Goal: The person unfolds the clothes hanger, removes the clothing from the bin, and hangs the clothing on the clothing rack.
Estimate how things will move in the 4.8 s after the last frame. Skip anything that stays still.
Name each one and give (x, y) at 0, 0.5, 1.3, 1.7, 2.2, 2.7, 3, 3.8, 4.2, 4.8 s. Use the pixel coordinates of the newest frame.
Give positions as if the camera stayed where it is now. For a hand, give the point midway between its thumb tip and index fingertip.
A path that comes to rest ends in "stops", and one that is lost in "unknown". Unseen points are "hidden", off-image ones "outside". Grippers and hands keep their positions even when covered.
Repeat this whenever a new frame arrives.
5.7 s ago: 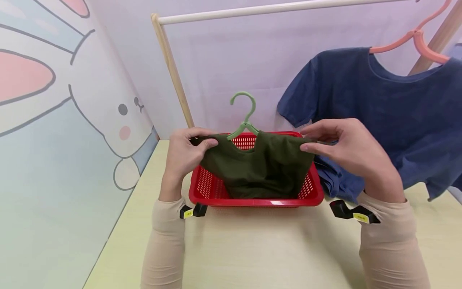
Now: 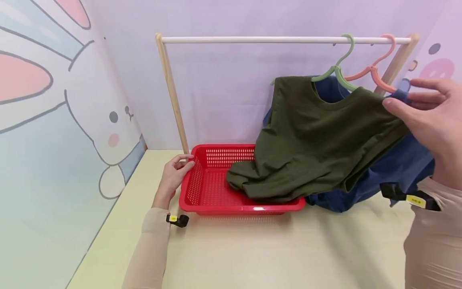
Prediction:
olive green shirt: (320, 140) (320, 136) (320, 136) (320, 136) (321, 134) (324, 135) (327, 135) (338, 137) (333, 135) (333, 135)
right hand: (404, 85) (333, 101) (286, 156) (287, 164) (289, 166) (299, 158) (323, 143) (350, 136) (346, 133) (322, 135)

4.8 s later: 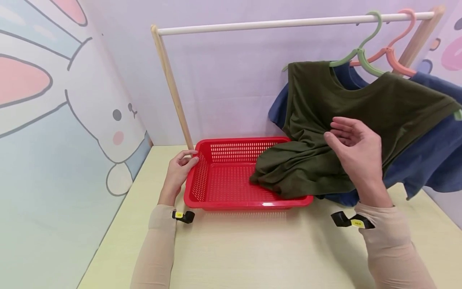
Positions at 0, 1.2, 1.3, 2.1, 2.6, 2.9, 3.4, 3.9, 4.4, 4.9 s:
olive green shirt: (342, 125) (342, 125) (342, 125) (344, 127) (344, 127) (346, 126) (350, 121) (355, 120) stops
right hand: (331, 127) (293, 157) (293, 159) (294, 161) (296, 159) (303, 153) (336, 133) (367, 124) (376, 123) (381, 121)

